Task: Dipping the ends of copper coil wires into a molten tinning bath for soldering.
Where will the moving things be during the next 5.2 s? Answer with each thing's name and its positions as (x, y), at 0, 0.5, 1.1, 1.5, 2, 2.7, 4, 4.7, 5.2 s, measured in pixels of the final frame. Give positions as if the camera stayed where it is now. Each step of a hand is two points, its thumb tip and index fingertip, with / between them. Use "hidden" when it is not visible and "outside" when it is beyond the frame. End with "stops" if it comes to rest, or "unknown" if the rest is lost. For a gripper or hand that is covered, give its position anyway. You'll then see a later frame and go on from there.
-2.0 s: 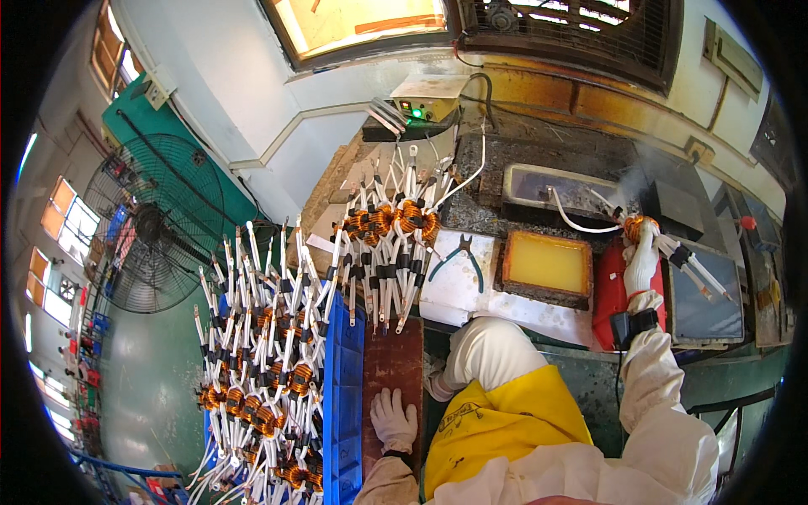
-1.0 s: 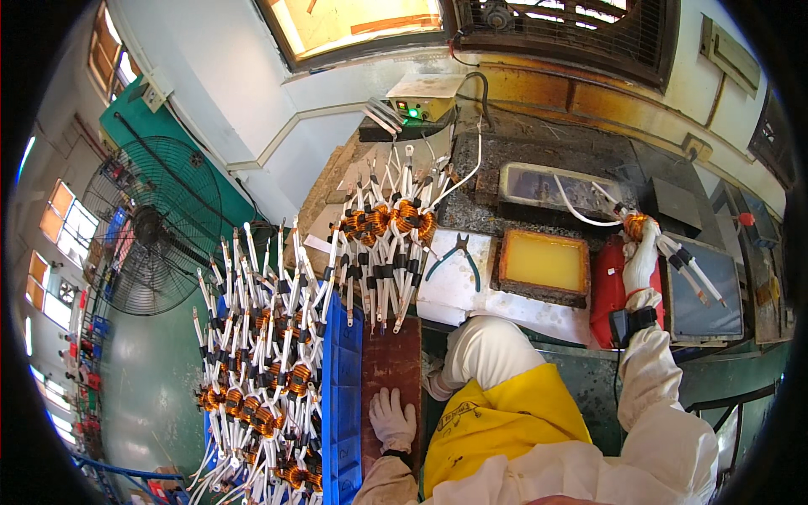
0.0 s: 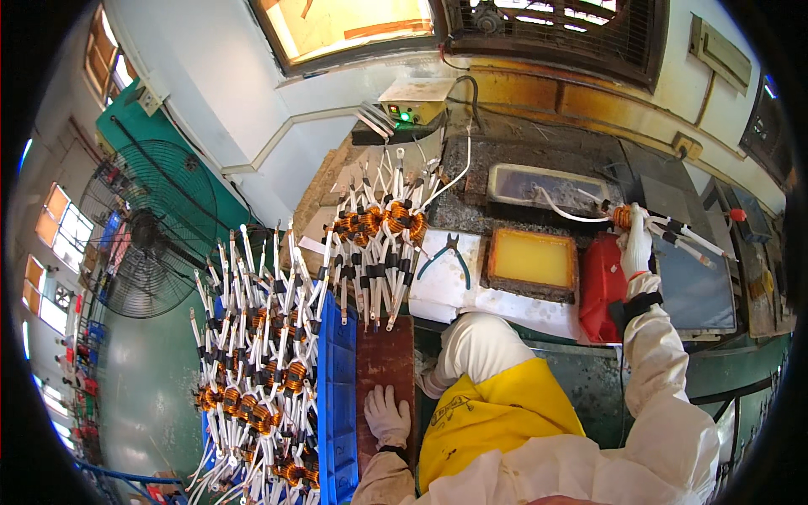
copper toroidal coil with white leads: (625, 217) (628, 214) (639, 216) (651, 225) (682, 267) (670, 329) (633, 369) (648, 375) (644, 370)
left hand: (403, 403)/(389, 388) (403, 402)/(389, 388) (404, 402)/(390, 387) (403, 400)/(390, 386) (391, 384)/(386, 377) (624, 376)/(630, 350) (630, 395)/(619, 391) stops
right hand: (638, 203)/(628, 216) (639, 203)/(637, 205) (650, 206)/(643, 212) (667, 215)/(656, 218) (700, 268)/(675, 249) (685, 339)/(680, 333) (648, 414)/(649, 411) (684, 364)/(697, 335) (680, 367)/(689, 344)

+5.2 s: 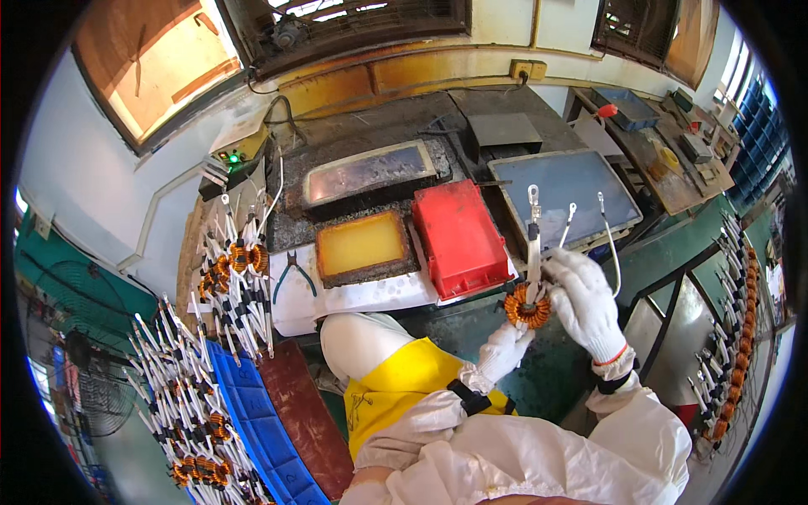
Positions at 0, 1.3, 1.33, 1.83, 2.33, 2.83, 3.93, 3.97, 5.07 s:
copper toroidal coil with white leads: (528, 306) (531, 313) (532, 312) (529, 311) (535, 311) (522, 244) (227, 265) (228, 265) (221, 268)
left hand: (531, 334)/(519, 334) (533, 340)/(522, 336) (533, 340)/(522, 335) (532, 340)/(521, 338) (535, 340)/(523, 338) (529, 282)/(521, 280) (243, 281)/(235, 284) (243, 280)/(234, 284) (237, 282)/(226, 260)
right hand: (557, 293)/(557, 265) (626, 220)/(620, 194) (632, 216)/(629, 189) (631, 242)/(624, 245) (645, 225)/(638, 225) (625, 187)/(616, 181) (469, 214)/(466, 221) (470, 214)/(466, 221) (478, 214)/(476, 221)

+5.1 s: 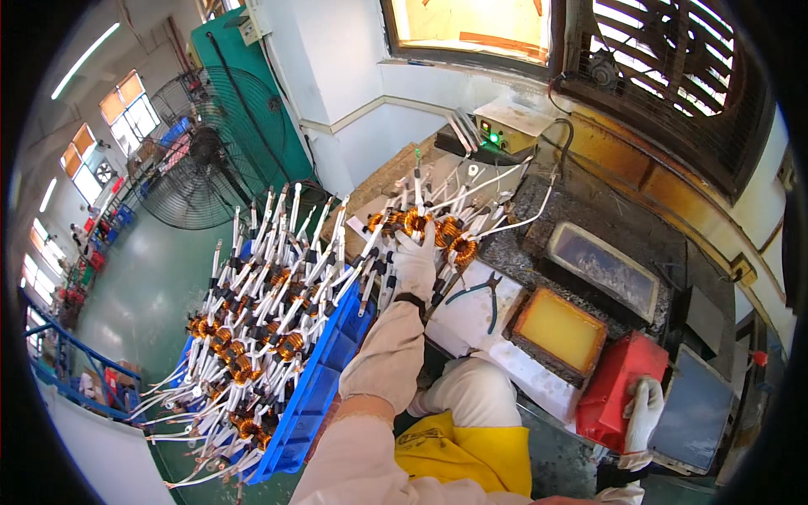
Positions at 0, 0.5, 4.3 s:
copper toroidal coil with white leads: (415, 223) (417, 216) (387, 218)
left hand: (419, 248)/(427, 222) (422, 248)/(429, 226) (333, 344)/(305, 317)

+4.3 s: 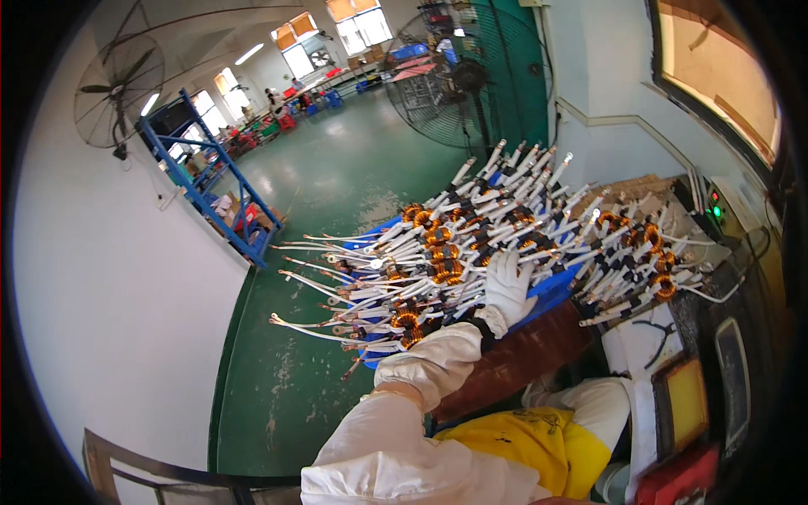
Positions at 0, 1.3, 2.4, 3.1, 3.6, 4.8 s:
left hand: (534, 298)/(532, 261) (469, 282)/(446, 248) (475, 290)/(455, 257) stops

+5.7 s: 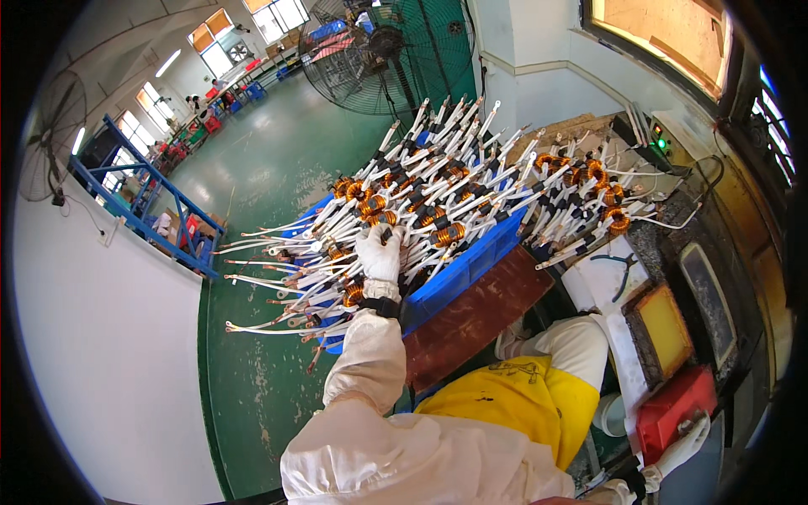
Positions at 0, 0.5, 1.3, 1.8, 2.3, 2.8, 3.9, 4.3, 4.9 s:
copper toroidal coil with white leads: (381, 223) (408, 241) (582, 375) (582, 381) (581, 381) (587, 382) stops
left hand: (398, 230)/(387, 230) (431, 234)/(423, 227) (585, 392)/(597, 367) (508, 329)/(508, 322) (536, 346)/(542, 348) (559, 369)/(565, 357) (556, 364)/(564, 354) (549, 347)/(555, 340) (524, 318)/(529, 318)
right hand: (704, 420)/(703, 412) (706, 423)/(710, 412) (557, 400)/(565, 384) (563, 396)/(568, 381) (560, 395)/(565, 380) (564, 397)/(569, 377) (571, 393)/(567, 393) (575, 393)/(571, 400) (569, 395)/(569, 393)

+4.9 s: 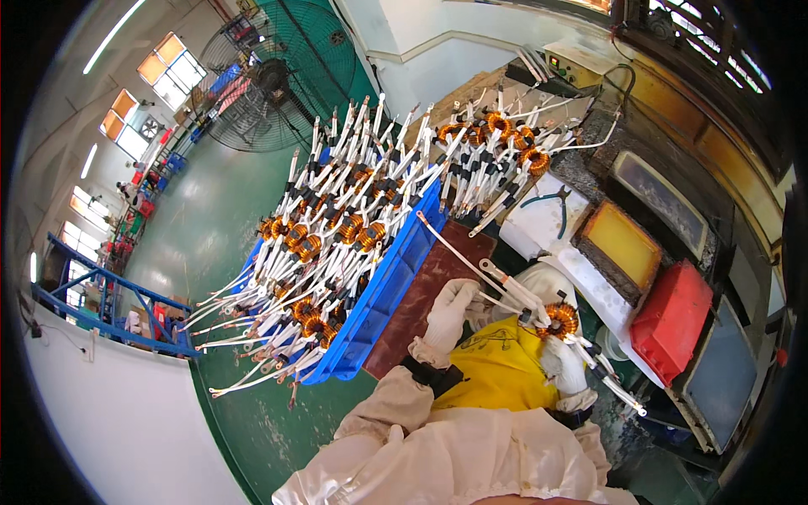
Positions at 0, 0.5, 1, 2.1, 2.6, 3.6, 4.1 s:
left hand: (471, 288)/(477, 285) (463, 282)/(472, 277) (455, 285)/(464, 288) (441, 281)/(449, 285) (402, 265)/(419, 273) (382, 257)/(399, 268) (392, 248)/(406, 256)

